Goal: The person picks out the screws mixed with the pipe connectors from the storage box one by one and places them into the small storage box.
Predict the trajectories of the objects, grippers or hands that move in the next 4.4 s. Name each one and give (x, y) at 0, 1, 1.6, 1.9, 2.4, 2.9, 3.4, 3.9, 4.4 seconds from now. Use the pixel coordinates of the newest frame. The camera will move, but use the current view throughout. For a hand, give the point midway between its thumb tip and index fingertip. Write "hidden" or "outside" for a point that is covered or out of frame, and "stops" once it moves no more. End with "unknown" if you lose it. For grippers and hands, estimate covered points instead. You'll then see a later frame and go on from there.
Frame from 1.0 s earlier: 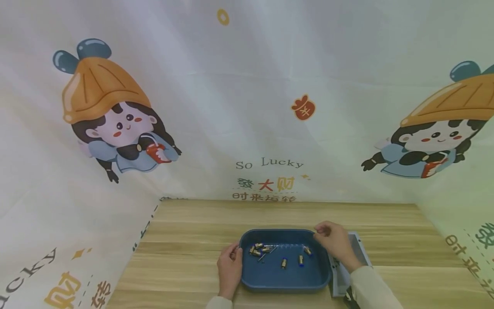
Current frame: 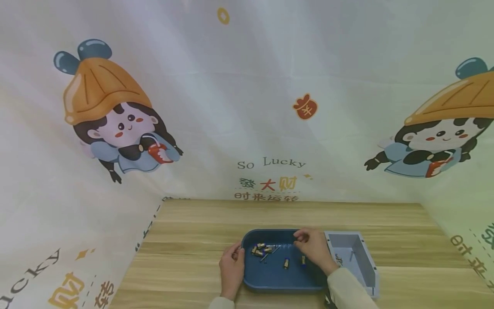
small silver screw: (275, 250) (275, 250) (275, 250) (275, 250) (277, 250) (277, 250) (277, 250) (285, 247) (296, 241)
right hand: (285, 234) (272, 240) (270, 241) (270, 243) (270, 246) (270, 248) (272, 248) (280, 242) (291, 237)

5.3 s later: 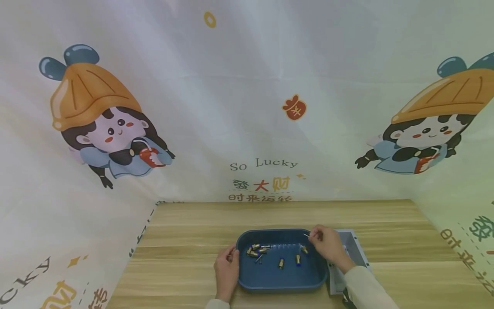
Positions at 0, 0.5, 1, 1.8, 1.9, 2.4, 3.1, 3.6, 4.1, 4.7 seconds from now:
small silver screw: (307, 236) (321, 235) (331, 242) (332, 252) (332, 253) (332, 256) hidden hidden hidden hidden
right hand: (300, 232) (310, 233) (323, 239) (324, 245) (323, 246) (322, 248) (321, 249) (322, 245) (319, 236) (309, 229)

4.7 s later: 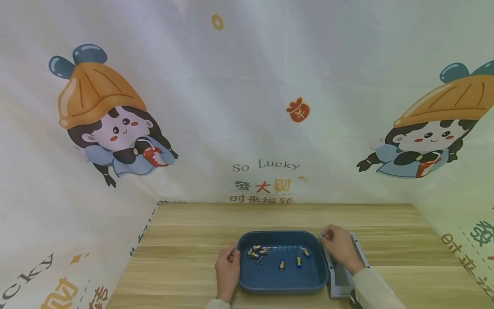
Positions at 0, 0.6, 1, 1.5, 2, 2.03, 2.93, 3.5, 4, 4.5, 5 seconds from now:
right hand: (311, 231) (298, 235) (291, 237) (284, 238) (277, 238) (276, 238) (264, 240) (264, 242) (265, 246) stops

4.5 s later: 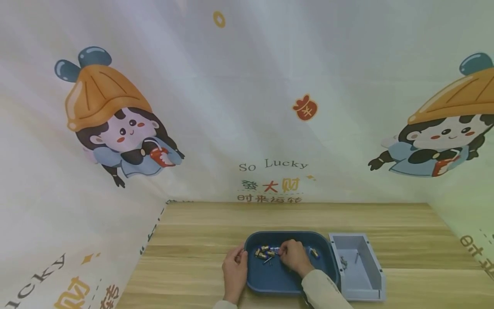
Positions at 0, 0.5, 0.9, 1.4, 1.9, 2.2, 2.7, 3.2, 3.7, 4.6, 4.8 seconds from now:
small silver screw: (279, 251) (280, 253) (283, 251) (289, 249) (294, 245) (301, 240) (318, 235) (332, 239) (339, 247) (342, 257) (342, 258)
right hand: (273, 248) (274, 249) (277, 245) (282, 242) (285, 238) (291, 234) (307, 231) (321, 234) (326, 243) (329, 252) (329, 253)

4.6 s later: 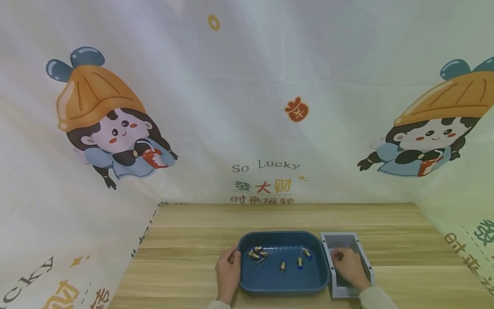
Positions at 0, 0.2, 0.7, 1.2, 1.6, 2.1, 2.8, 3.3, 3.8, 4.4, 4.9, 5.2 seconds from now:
right hand: (321, 251) (321, 253) (321, 254) (322, 254) (321, 249) (321, 240) (308, 233) (296, 236) (287, 239) (275, 243) (269, 245) (266, 245)

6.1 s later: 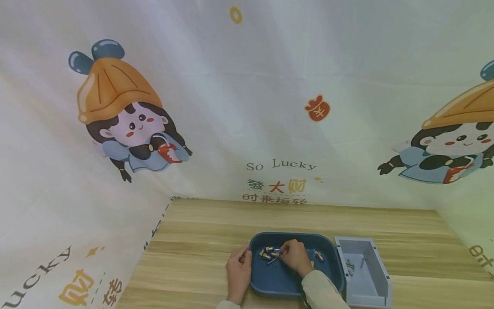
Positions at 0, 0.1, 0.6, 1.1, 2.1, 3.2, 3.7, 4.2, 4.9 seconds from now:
small silver screw: hidden hidden (280, 255) (281, 256) (293, 251) (326, 245) (341, 246) (347, 253) (348, 263)
right hand: (273, 247) (273, 248) (275, 250) (276, 254) (286, 245) (320, 242) (333, 244) (338, 249) (336, 256)

